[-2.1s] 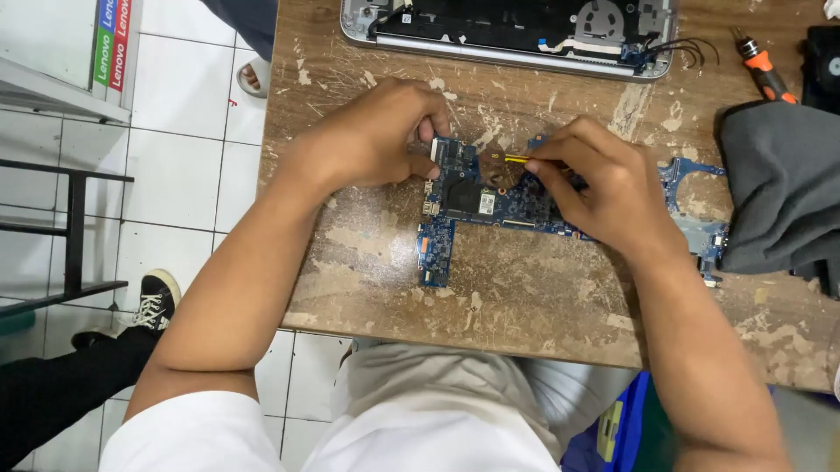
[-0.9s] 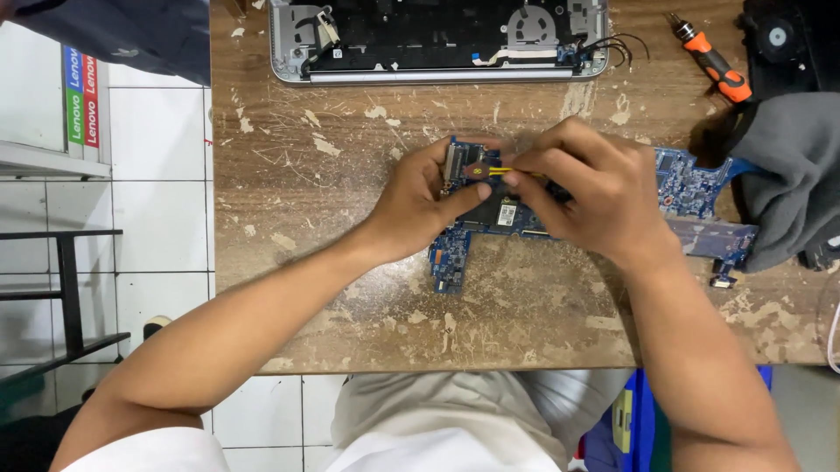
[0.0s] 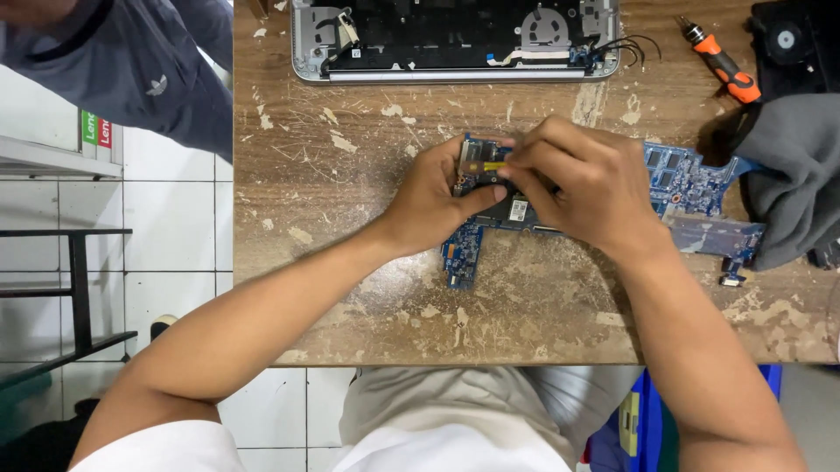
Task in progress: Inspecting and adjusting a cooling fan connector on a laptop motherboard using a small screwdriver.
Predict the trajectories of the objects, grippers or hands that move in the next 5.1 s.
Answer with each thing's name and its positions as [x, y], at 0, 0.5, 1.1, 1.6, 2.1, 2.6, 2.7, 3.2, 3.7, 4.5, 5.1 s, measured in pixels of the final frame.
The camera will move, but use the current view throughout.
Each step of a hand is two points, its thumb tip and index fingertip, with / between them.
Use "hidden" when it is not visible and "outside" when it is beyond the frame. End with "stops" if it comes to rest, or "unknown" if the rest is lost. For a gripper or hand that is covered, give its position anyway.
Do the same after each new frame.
small yellow-handled brush: [495, 167] [500, 145] [491, 145] [485, 155] [482, 167] [524, 136] [523, 143] [513, 149] [512, 162] [515, 156] [501, 157]
left hand: [507, 193]/[513, 143] [507, 188]/[501, 163] [507, 186]/[504, 161] [505, 188]/[510, 150] [504, 188]/[506, 162] [507, 190]/[512, 155] [509, 188]/[512, 159] [504, 186]/[509, 146] [503, 190]/[509, 147] [503, 186]/[508, 144] [503, 188]/[505, 162]
right hand: [502, 161]/[522, 166] [509, 139]/[526, 150] [496, 141]/[514, 151] [491, 151]/[511, 160] [496, 161]/[509, 166] [529, 129]/[548, 140] [524, 139]/[545, 151] [513, 148]/[537, 158] [519, 158]/[537, 162] [519, 150]/[544, 160] [504, 154]/[527, 162]

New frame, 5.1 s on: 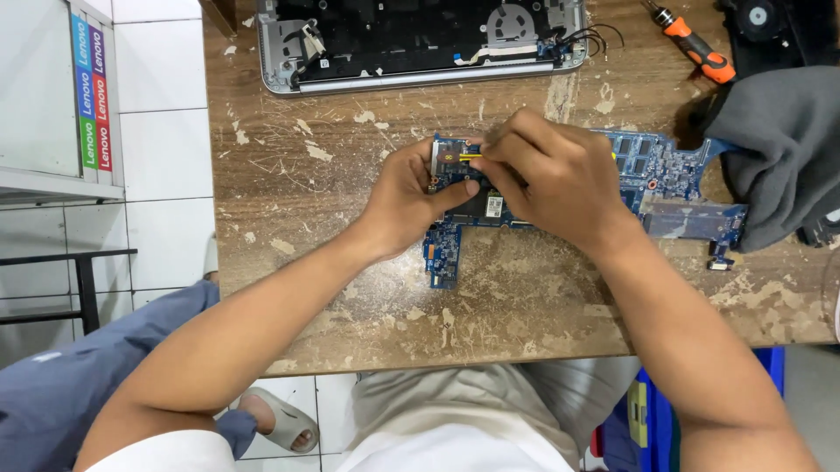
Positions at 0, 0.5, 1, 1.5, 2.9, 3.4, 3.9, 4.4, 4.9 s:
blue laptop motherboard: [503, 210] [504, 210] [517, 207] [514, 207] [518, 209] [523, 208] [508, 208] [499, 205] [514, 206]
small yellow-handled brush: [471, 157] [475, 170] [499, 148] [490, 159] [493, 164] [507, 168] [485, 178] [473, 167] [509, 167]
left hand: [478, 188]/[479, 162] [479, 189]/[482, 153] [481, 188]/[484, 145] [481, 186]/[483, 144] [481, 189]/[483, 143] [464, 187]/[482, 140] [450, 170]/[475, 140] [460, 188]/[468, 151] [461, 185]/[479, 144]
right hand: [474, 154]/[498, 161] [482, 164]/[502, 172] [502, 142]/[527, 153] [493, 154]/[512, 163] [495, 158]/[518, 162] [509, 162]/[532, 166] [488, 174]/[498, 172] [476, 167]/[497, 169] [510, 166]/[531, 165]

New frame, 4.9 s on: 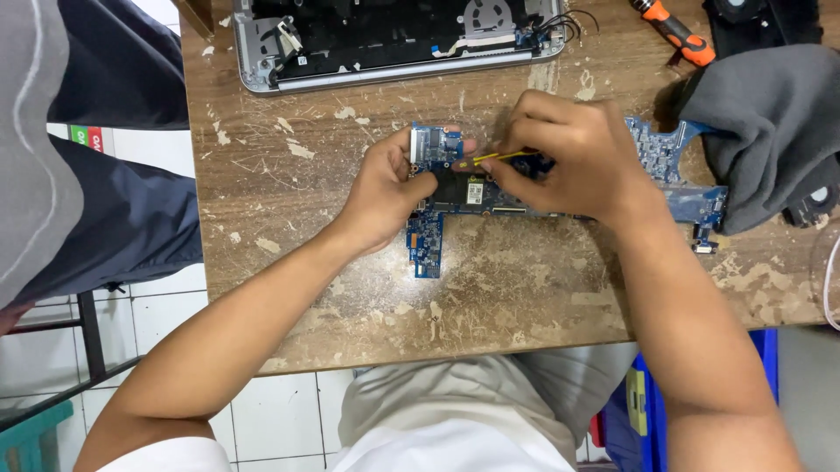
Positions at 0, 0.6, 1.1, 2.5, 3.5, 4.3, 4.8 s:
small yellow-handled brush: [488, 157] [468, 163] [456, 156] [494, 137] [456, 154] [469, 164] [490, 162]
right hand: [489, 156]/[509, 154] [468, 161]/[485, 161] [458, 155]/[490, 160] [492, 138]/[520, 139] [455, 153]/[494, 159] [474, 160]/[503, 168] [492, 152]/[523, 163]

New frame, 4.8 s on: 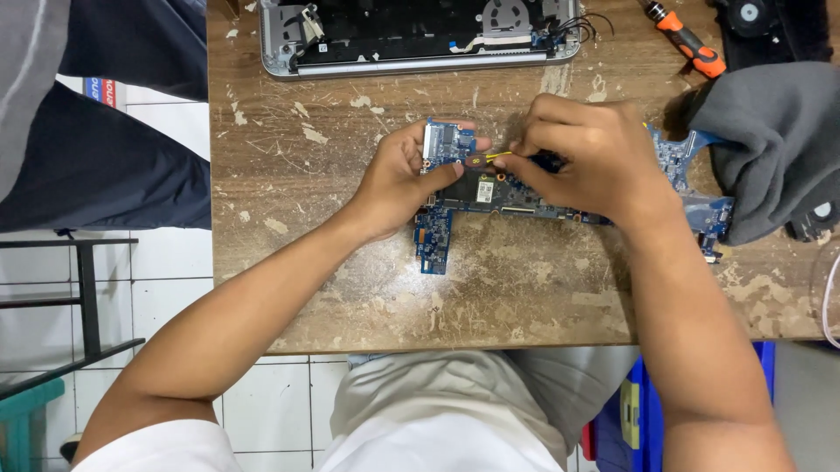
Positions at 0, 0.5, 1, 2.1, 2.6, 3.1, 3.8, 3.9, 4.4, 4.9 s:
blue laptop motherboard: [512, 195] [497, 196] [482, 202] [459, 199] [485, 201] [477, 206] [585, 187] [592, 188] [585, 188] [602, 182]
small yellow-handled brush: [499, 156] [474, 167] [456, 170] [445, 170] [466, 171] [460, 184] [436, 193] [441, 190] [438, 215] [452, 216]
left hand: [463, 169]/[475, 125] [458, 142]/[473, 122] [427, 119]/[471, 127] [433, 129]/[473, 126] [433, 129]/[472, 124] [429, 128]/[470, 129] [432, 131]/[472, 129] [436, 134]/[475, 131] [439, 133]/[480, 132] [433, 122]/[470, 126]
right hand: [502, 147]/[531, 158] [477, 162]/[505, 170] [461, 166]/[480, 174] [456, 166]/[472, 176] [475, 172]/[493, 178] [463, 181]/[487, 188] [441, 194]/[459, 197] [446, 187]/[463, 190] [446, 212]/[464, 217] [456, 212]/[481, 210]

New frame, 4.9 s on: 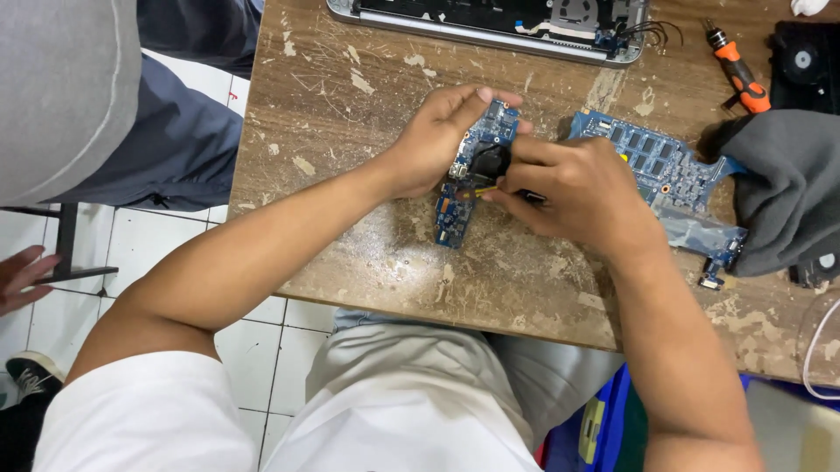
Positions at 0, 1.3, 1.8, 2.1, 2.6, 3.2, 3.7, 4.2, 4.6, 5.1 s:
blue laptop motherboard: [643, 184] [641, 117] [617, 119] [617, 118] [624, 114] [615, 128] stops
small yellow-handled brush: [484, 191] [516, 135] [495, 141] [497, 138] [520, 121] [476, 157] [484, 138] [485, 129] [463, 159] [465, 164]
left hand: [490, 91]/[522, 106] [526, 5]/[568, 54] outside/[568, 44] outside/[564, 43] outside/[566, 43] outside/[564, 44] [520, 2]/[562, 46] [520, 3]/[563, 49] [524, 6]/[564, 47] outside/[565, 51]
right hand: [490, 188]/[515, 191] [540, 148]/[540, 143] [506, 159]/[510, 166] [511, 160]/[510, 160] [533, 134]/[540, 136] [494, 172]/[497, 170] [499, 152]/[505, 155] [501, 144]/[504, 145] [479, 176]/[482, 177] [483, 181]/[480, 178]

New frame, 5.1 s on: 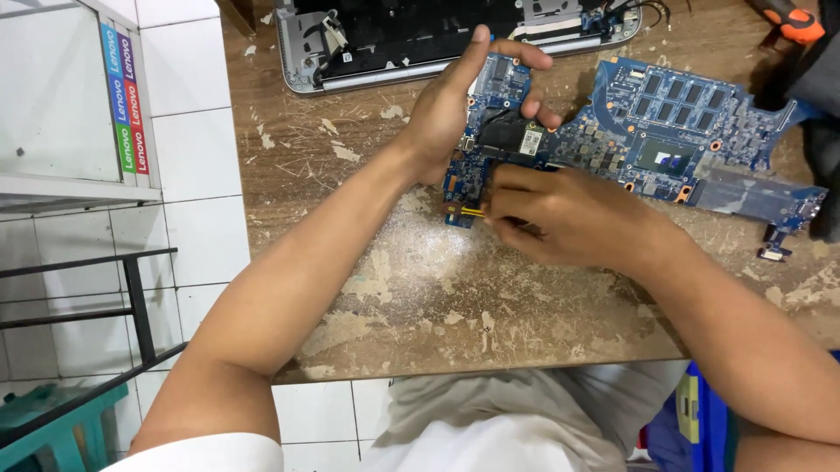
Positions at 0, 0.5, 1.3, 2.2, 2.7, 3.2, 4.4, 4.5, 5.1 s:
small yellow-handled brush: [472, 211] [492, 223] [479, 200] [473, 183] [480, 187] [487, 186] [496, 184] [484, 197] [510, 194]
right hand: [496, 224]/[492, 221] [515, 232]/[527, 242] [505, 208]/[509, 210] [494, 190]/[505, 193] [499, 191]/[514, 196] [508, 191]/[514, 196] [521, 185]/[527, 191] [506, 196]/[519, 199] [524, 194]/[543, 201]

